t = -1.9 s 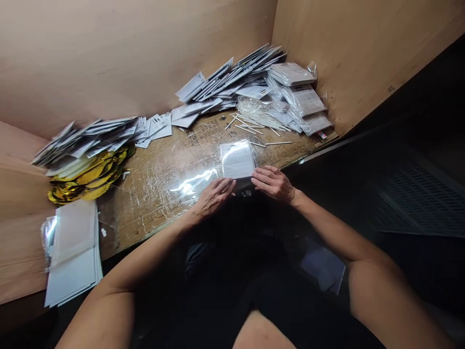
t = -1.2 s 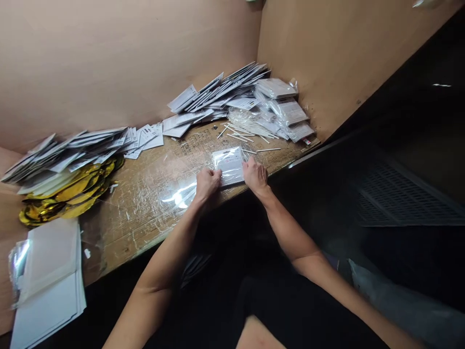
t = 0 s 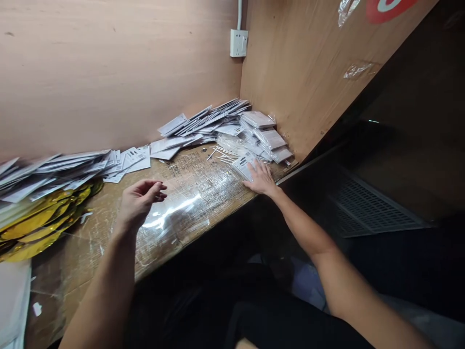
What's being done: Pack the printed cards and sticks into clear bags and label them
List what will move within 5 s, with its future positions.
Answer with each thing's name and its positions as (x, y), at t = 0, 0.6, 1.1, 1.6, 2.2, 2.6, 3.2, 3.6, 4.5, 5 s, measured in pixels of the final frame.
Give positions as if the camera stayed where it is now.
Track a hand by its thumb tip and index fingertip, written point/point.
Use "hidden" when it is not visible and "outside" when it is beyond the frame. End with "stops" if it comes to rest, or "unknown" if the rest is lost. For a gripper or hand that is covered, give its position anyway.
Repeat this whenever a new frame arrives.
bagged pack of printed cards: (247, 168) (236, 155) hidden hidden (252, 166) stops
stack of printed cards: hidden hidden (179, 131) (154, 156) (128, 164) (145, 185) (148, 179) (121, 177) (112, 179) (87, 177)
small bunch of printed cards: hidden hidden hidden hidden hidden hidden (168, 156) (162, 163) (152, 171) (201, 180)
left hand: (166, 184)/(162, 185) (113, 186)/(115, 188) (107, 188)/(113, 190) (101, 181)/(129, 186) (139, 190)/(129, 177) (146, 192)/(149, 184) (145, 184)/(153, 179) (132, 181)/(138, 178) (127, 182)/(130, 180) (103, 182)/(95, 183)
right hand: (245, 180)/(250, 162) (227, 161)/(230, 150) (184, 128)/(177, 120) (163, 157)/(158, 157) (153, 188)/(151, 163) (157, 181)/(165, 175) (178, 152)/(181, 150) (170, 161)/(176, 151) (167, 169)/(169, 160) (208, 174)/(207, 164)

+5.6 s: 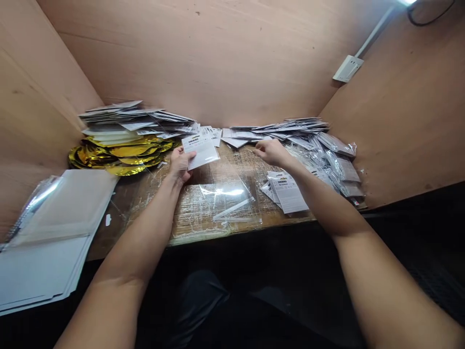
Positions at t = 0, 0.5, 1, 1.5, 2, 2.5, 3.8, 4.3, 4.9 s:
stack of printed cards: (200, 149) (209, 158) (217, 153) (208, 150) (203, 145) (229, 140) (291, 167) (225, 158) (200, 147)
left hand: (197, 151)/(188, 146) (205, 156)/(206, 151) (210, 149)/(211, 149) (206, 148)/(202, 144) (187, 141)/(199, 140) (206, 146)/(205, 144) (224, 160)/(217, 155) (223, 173)/(215, 149) (202, 148)/(197, 147)
right hand: (254, 153)/(256, 151) (240, 132)/(239, 132) (240, 157)/(234, 149) (235, 137)/(237, 137) (197, 168)/(204, 155) (228, 153)/(228, 148) (283, 174)/(284, 165) (228, 167)/(230, 147) (227, 131)/(227, 132)

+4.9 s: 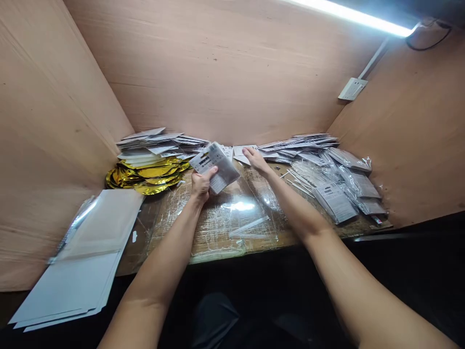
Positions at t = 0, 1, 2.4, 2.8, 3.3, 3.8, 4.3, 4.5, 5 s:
stack of printed cards: (216, 167) (213, 170) (240, 176) (318, 213) (325, 228) (320, 216) (321, 219) (320, 216) (324, 264)
left hand: (218, 168)/(212, 167) (216, 169)/(212, 167) (242, 184)/(235, 174) (320, 235)/(310, 195) (341, 229)/(318, 213) (323, 217)/(314, 219) (321, 223)/(314, 211) (323, 223)/(309, 212) (252, 250)/(242, 216)
right hand: (239, 150)/(238, 150) (285, 143)/(283, 142) (256, 182)/(254, 158) (313, 230)/(318, 211) (324, 232)/(330, 220) (315, 228)/(310, 217) (322, 221)/(312, 207) (319, 227)/(315, 209) (338, 272)/(327, 259)

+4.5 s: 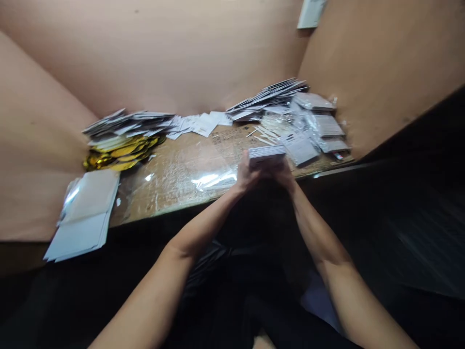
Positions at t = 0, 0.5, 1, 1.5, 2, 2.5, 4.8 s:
stack of printed cards: (267, 161) (271, 199) (220, 212) (238, 236) (233, 252) (238, 241) (233, 151)
clear plastic bag: (217, 173) (212, 180) (195, 201) (212, 202) (215, 197) (218, 194) (233, 156)
left hand: (269, 166)/(258, 159) (213, 199)/(205, 176) (177, 233)/(171, 219) (204, 215)/(204, 216) (213, 212)/(211, 216) (214, 213)/(219, 214) (233, 167)/(229, 160)
right hand: (261, 169)/(266, 156) (277, 201)/(276, 195) (222, 207)/(223, 204) (241, 224)/(237, 221) (239, 243)/(229, 240) (240, 233)/(237, 231) (248, 169)/(246, 159)

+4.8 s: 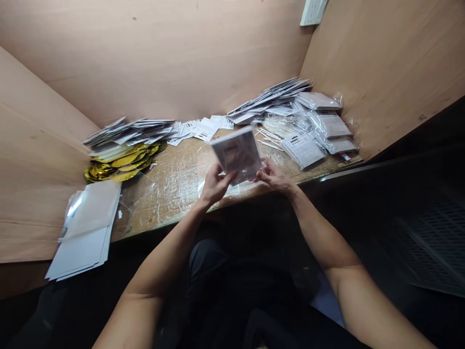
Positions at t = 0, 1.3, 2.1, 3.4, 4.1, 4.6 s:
stack of printed cards: (237, 155) (257, 159) (263, 174) (271, 165) (252, 151) (238, 152)
clear plastic bag: (237, 160) (255, 170) (262, 184) (271, 165) (252, 151) (238, 152)
left hand: (237, 172)/(232, 165) (265, 169)/(259, 146) (265, 189)/(270, 168) (256, 162)/(246, 171) (172, 140)/(174, 142) (183, 143)/(187, 146)
right hand: (253, 174)/(251, 163) (262, 192)/(255, 195) (315, 238)/(316, 232) (270, 156)/(265, 165) (251, 146)/(254, 138) (212, 137)/(202, 128)

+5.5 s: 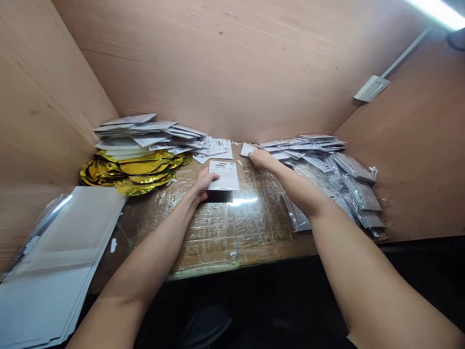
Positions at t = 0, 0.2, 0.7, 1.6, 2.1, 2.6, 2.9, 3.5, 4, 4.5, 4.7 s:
stack of printed cards: (224, 175) (222, 178) (226, 182) (237, 178) (226, 175) (229, 172) (241, 176) (256, 178) (262, 205) stops
white card with gold letter: hidden hidden hidden (201, 163) (182, 182) stops
few white cards with gold letter: hidden hidden hidden (267, 149) (267, 149) (267, 149) (267, 149) (267, 149) (267, 149) (248, 157) (237, 183)
left hand: (219, 177)/(219, 170) (219, 172)/(220, 172) (219, 169)/(227, 172) (230, 174)/(232, 175) (228, 175)/(228, 171) (231, 173)/(226, 168) (238, 187)/(236, 181) (237, 180)/(231, 168) (236, 186)/(235, 183) (217, 163)/(227, 175) (227, 180)/(239, 182)
right hand: (254, 159)/(251, 157) (252, 160)/(245, 158) (234, 187)/(230, 186) (248, 193)/(240, 188) (279, 147)/(280, 145) (246, 180)/(253, 173) (246, 185)/(243, 172) (256, 180)/(255, 171) (264, 173)/(270, 163) (262, 161)/(257, 162) (253, 182)/(248, 186)

